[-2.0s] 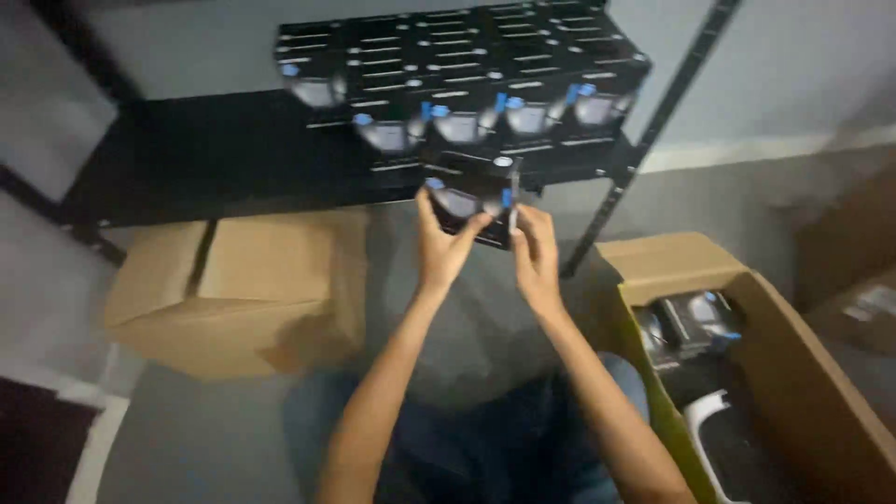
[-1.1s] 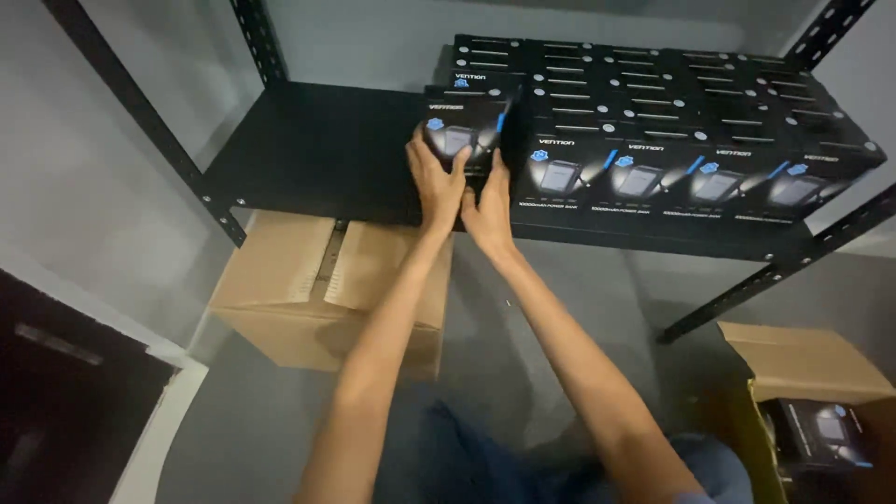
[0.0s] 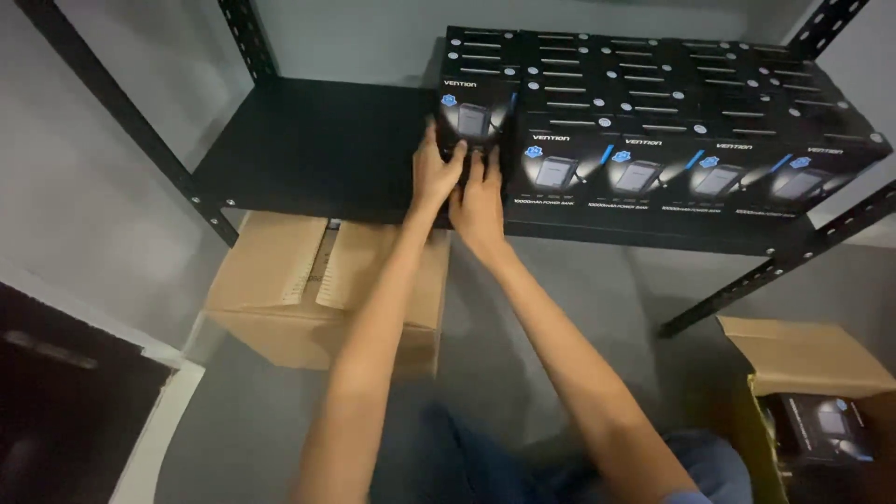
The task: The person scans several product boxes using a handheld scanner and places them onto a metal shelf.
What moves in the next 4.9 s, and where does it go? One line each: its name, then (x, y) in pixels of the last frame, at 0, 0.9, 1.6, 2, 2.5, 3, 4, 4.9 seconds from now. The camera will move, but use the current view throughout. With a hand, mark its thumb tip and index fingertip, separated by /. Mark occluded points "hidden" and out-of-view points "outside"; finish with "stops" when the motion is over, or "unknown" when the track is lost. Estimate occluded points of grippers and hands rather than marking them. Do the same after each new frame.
black Vention power bank box: (476, 116) (490, 103) stops
black Vention power bank box: (826, 427) (826, 427) (819, 420) (817, 422) outside outside outside (876, 391)
white and gray handheld barcode scanner: outside outside outside outside outside outside outside (813, 490)
left hand: (464, 142)/(438, 117) (805, 405)/(813, 396) (825, 425)/(783, 415) (815, 432)/(762, 384) outside outside outside (885, 429)/(854, 371)
right hand: (459, 189)/(478, 149) (801, 421)/(809, 410) (802, 434)/(803, 436) (816, 434)/(809, 447) outside outside outside (767, 491)/(807, 502)

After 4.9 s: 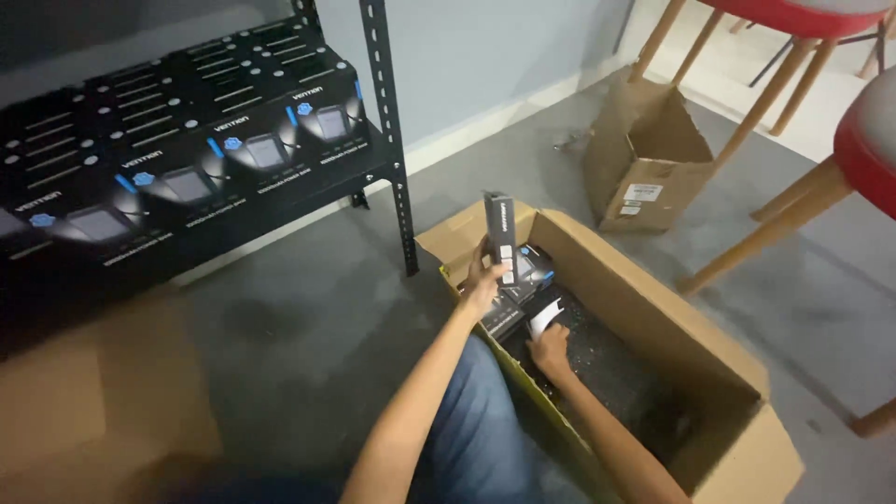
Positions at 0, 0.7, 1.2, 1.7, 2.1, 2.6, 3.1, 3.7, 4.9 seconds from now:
black Vention power bank box: (501, 239) (381, 237) (13, 321) outside outside outside outside (8, 228) outside
left hand: (512, 263)/(491, 233) (428, 265)/(339, 248) (121, 324)/outside (29, 279)/outside (39, 255)/outside (36, 248)/outside (26, 245)/outside outside outside
right hand: (529, 342)/(553, 330) (414, 251)/(425, 235) (117, 300)/(112, 270) (31, 291)/(27, 236) (38, 277)/(59, 222) outside/(31, 235) (17, 279)/(42, 235) (20, 288)/(49, 246) (55, 326)/(47, 299)

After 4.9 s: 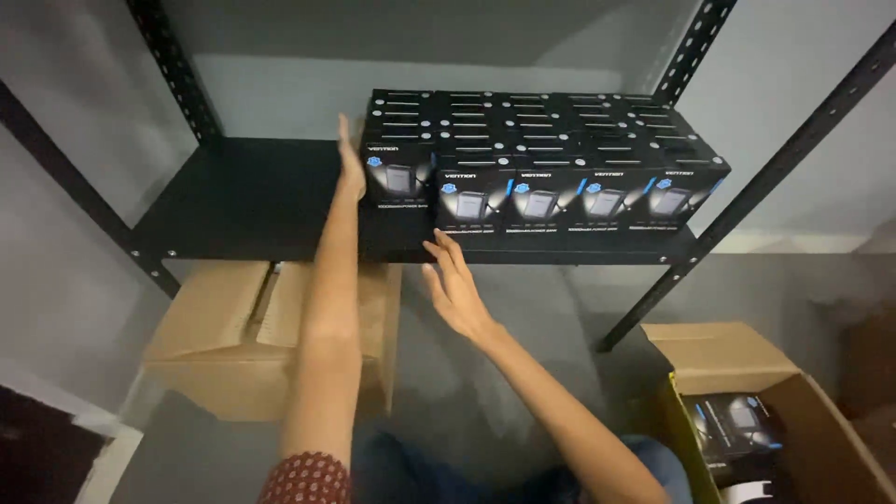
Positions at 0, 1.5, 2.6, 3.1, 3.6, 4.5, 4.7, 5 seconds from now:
black Vention power bank box: (736, 424) (729, 424) (770, 424) (819, 384) (781, 368) (831, 328) (843, 328) (833, 325)
white and gray handheld barcode scanner: (750, 491) (750, 491) (750, 491) outside outside (867, 469) (876, 494) outside
left hand: (344, 111)/(352, 114) (736, 449)/(693, 414) (799, 422)/(740, 401) (824, 371)/(806, 366) (774, 344)/(809, 378) (797, 321)/(846, 315) (800, 328)/(863, 317) (781, 321)/(869, 315)
right hand: (426, 266)/(423, 243) (675, 451)/(703, 454) (808, 460)/(823, 454) outside (829, 481)/(851, 485) (799, 481)/(822, 483) outside/(823, 500) outside

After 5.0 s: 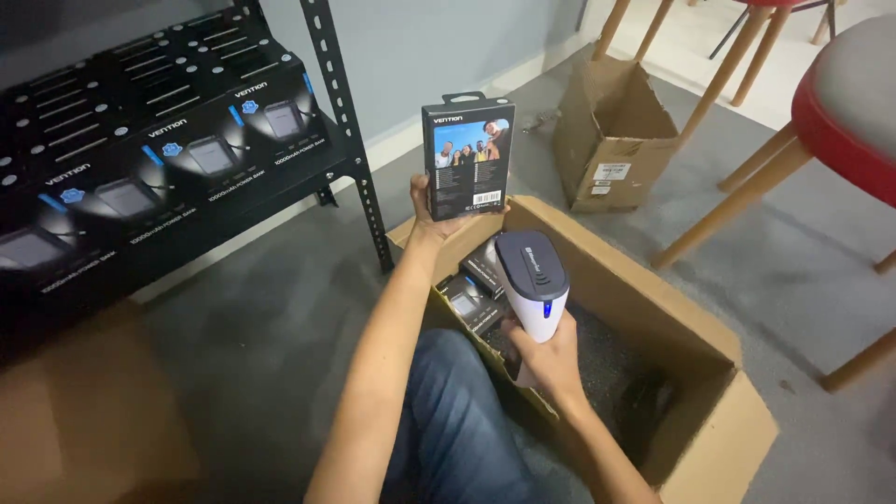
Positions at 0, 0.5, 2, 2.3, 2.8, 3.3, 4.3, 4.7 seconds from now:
black Vention power bank box: (469, 158) (484, 178) (284, 234) (92, 288) outside outside outside outside
white and gray handheld barcode scanner: (533, 287) (527, 265) (525, 311) stops
left hand: (421, 181)/(476, 138) (478, 186)/(487, 166) (299, 263)/(242, 240) (117, 307)/(3, 317) outside outside outside outside
right hand: (502, 326)/(508, 321) (505, 301)/(526, 280) (306, 259)/(315, 227) (139, 286)/(145, 246) outside outside outside (11, 330)/outside

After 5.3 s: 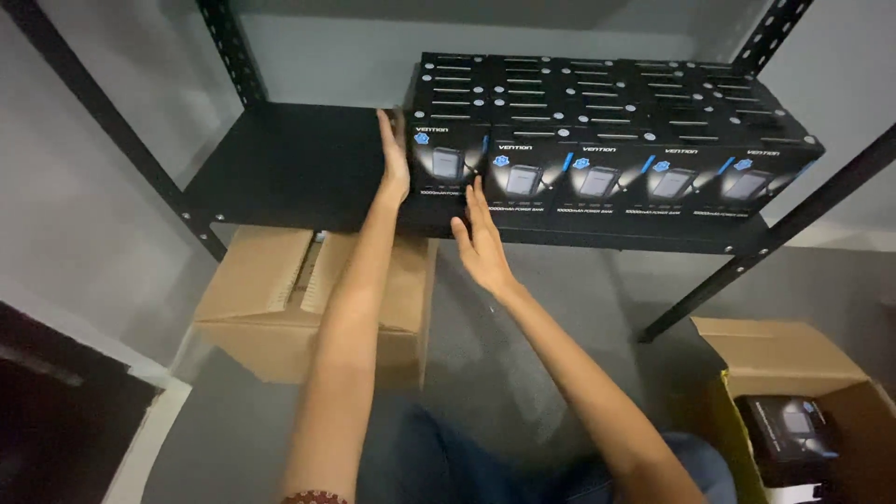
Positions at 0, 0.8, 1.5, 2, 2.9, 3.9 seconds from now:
black Vention power bank box: (790, 428) (790, 428) (795, 435) (786, 426) outside outside
left hand: (376, 107)/(396, 94) (597, 271)/(611, 283) (787, 421)/(753, 410) (772, 413)/(749, 412) outside (829, 323)/(895, 324)
right hand: (455, 217)/(467, 181) (656, 293)/(646, 277) (788, 445)/(818, 461) (768, 426)/(810, 461) outside (767, 495)/outside

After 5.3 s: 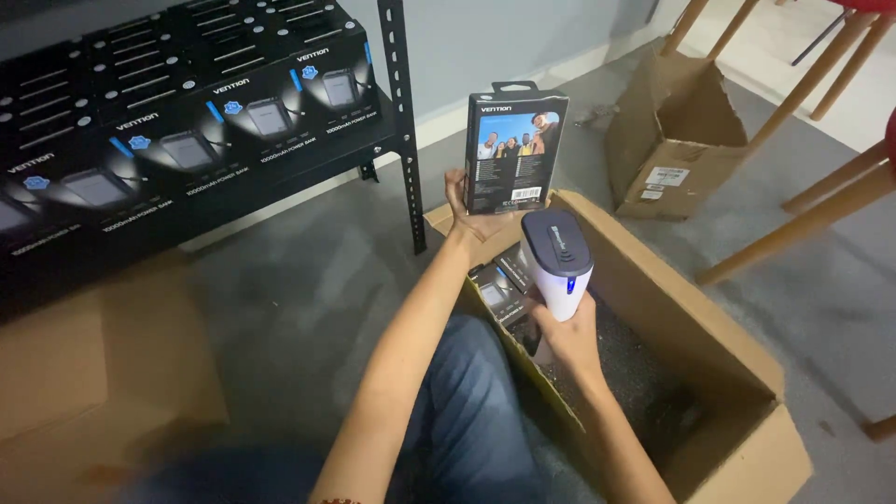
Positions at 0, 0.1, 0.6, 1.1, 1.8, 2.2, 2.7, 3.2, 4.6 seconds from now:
black Vention power bank box: (514, 153) (511, 154) (497, 205) (461, 231) (199, 214) outside (37, 216) (27, 221) (46, 220)
white and gray handheld barcode scanner: (557, 266) (563, 262) (551, 298) (547, 306) (539, 320) (539, 320) (539, 320) (539, 320) hidden
left hand: (460, 168)/(504, 141) (458, 172)/(498, 148) (503, 222)/(487, 186) (494, 269)/(433, 220) (195, 250)/(141, 229) outside (52, 231)/outside (15, 235)/outside outside
right hand: (527, 309)/(532, 301) (530, 302)/(541, 292) (534, 323)/(558, 306) (527, 286)/(552, 272) (251, 235)/(249, 207) (72, 277)/(40, 222) (101, 290)/(69, 247) (111, 298)/(76, 250) (394, 66)/(364, 58)

